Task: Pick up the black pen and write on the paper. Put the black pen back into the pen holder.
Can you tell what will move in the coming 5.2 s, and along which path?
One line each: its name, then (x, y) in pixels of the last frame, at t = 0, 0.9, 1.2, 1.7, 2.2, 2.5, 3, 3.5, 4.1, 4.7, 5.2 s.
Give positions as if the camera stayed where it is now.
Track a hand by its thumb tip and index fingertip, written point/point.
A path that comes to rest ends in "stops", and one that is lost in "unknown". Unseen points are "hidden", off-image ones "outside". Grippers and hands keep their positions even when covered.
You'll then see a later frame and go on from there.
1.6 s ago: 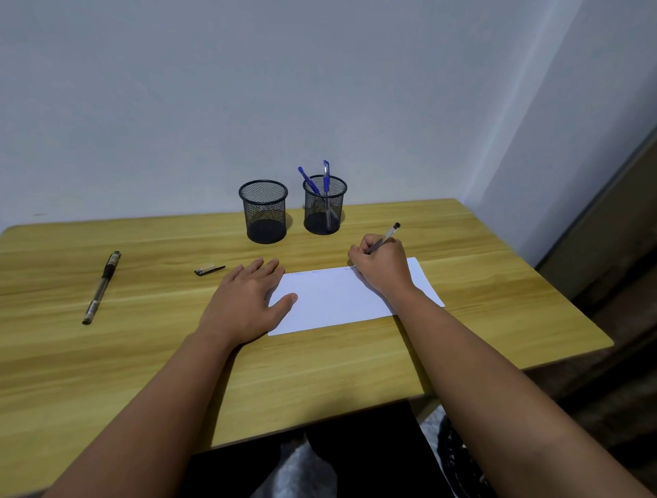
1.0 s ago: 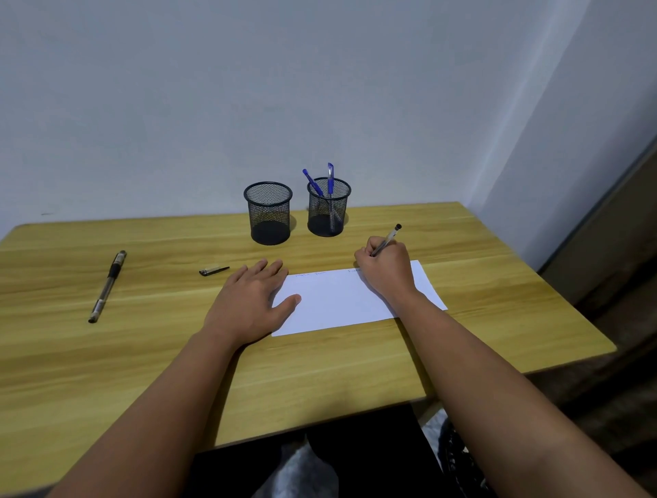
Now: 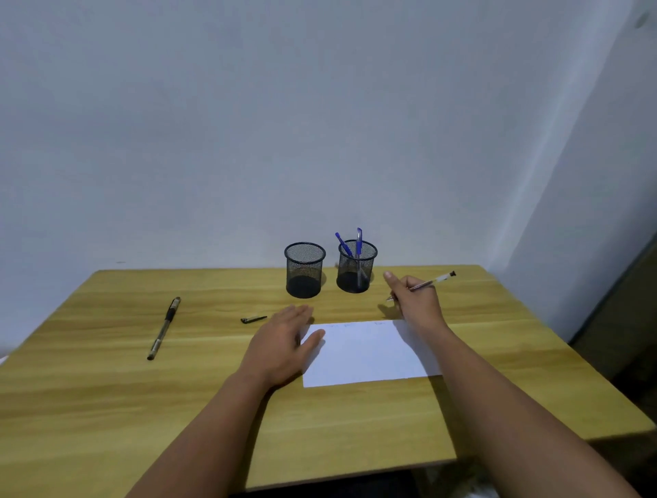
black gel pen: (422, 285) (343, 303) (340, 304) (342, 312) (359, 299) (349, 299) (335, 268) (311, 233) (308, 261) stops
black gel pen: (164, 329) (164, 329) (164, 329) (164, 329) (164, 329) (164, 329) (164, 329) (164, 329) (164, 329) (166, 327) (200, 294)
pen cap with black clip: (253, 319) (278, 306) (301, 302) (317, 304) (310, 299) (321, 297) (317, 243) (313, 209) (314, 225) (315, 239) (315, 239)
pen cap with black clip: (174, 305) (174, 305) (174, 305) (174, 305) (174, 305) (174, 305) (174, 305) (174, 305) (174, 305) (169, 305) (227, 286)
left hand: (319, 333)/(310, 307) (270, 312)/(280, 312) (294, 305)/(303, 306) (309, 303)/(319, 305) (298, 299)/(310, 303) (312, 295)/(319, 301) (308, 235)/(315, 231) (315, 276)/(285, 243) (278, 266)/(262, 252) (158, 314)/(171, 302) (170, 307)/(175, 306)
right hand: (388, 275)/(397, 298) (344, 301)/(342, 304) (345, 302)/(341, 302) (349, 308)/(347, 312) (363, 297)/(361, 301) (353, 296)/(353, 299) (334, 275)/(336, 277) (308, 240)/(312, 236) (288, 227)/(289, 221) (156, 330)/(176, 327) (208, 291)/(213, 298)

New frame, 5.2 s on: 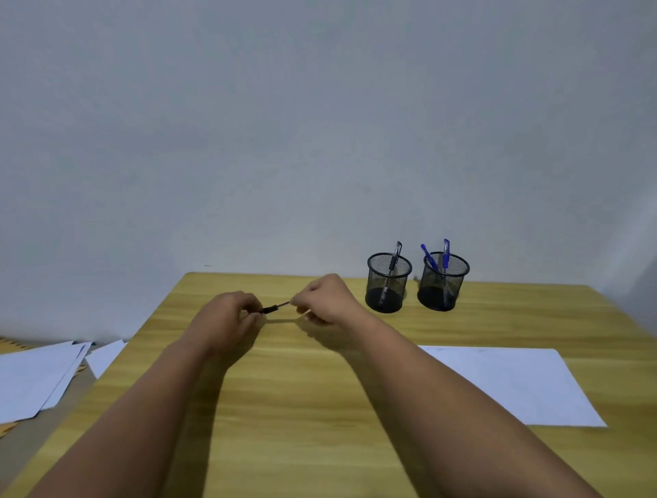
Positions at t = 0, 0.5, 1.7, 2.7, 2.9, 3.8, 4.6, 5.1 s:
black gel pen: (285, 304) (423, 256) (536, 341) (528, 344) (527, 345) (531, 344) (556, 328) (470, 314)
pen cap with black clip: (315, 298) (398, 280) (323, 338) stops
left hand: (257, 315)/(261, 314) (395, 283)/(389, 306) (415, 374)/(408, 343) (414, 377)/(405, 343) (414, 377)/(404, 343) (414, 378)/(405, 344) (416, 377)/(403, 337) (315, 338)/(314, 335)
right hand: (294, 302)/(298, 309) (406, 252)/(400, 274) (502, 330)/(502, 344) (491, 336)/(505, 358) (492, 335)/(506, 359) (503, 337)/(515, 360) (512, 314)/(527, 337) (450, 301)/(452, 313)

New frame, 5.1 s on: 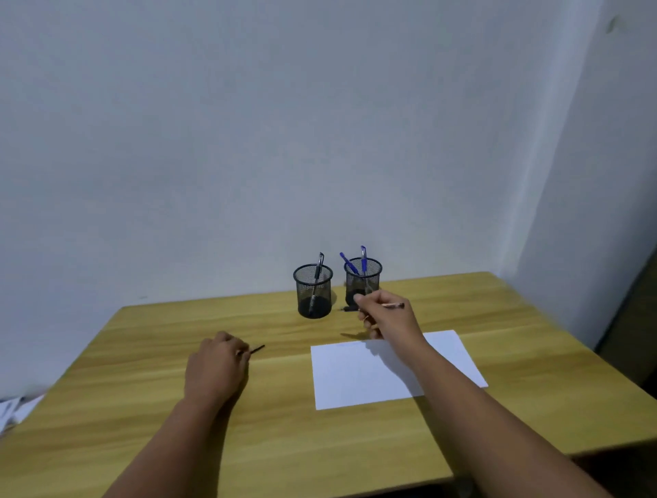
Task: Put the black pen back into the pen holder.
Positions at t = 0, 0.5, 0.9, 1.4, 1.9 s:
black gel pen: (374, 307) (324, 324) (333, 320) (326, 293) (309, 252)
pen cap with black clip: (253, 350) (282, 335) (295, 329) (303, 275) (309, 227)
left hand: (247, 351)/(247, 349) (274, 338)/(280, 335) (285, 332)/(292, 331) (296, 274)/(301, 263) (320, 297)/(288, 262)
right hand: (358, 299)/(359, 309) (322, 323)/(322, 326) (333, 317)/(333, 321) (323, 301)/(322, 297) (306, 257)/(311, 254)

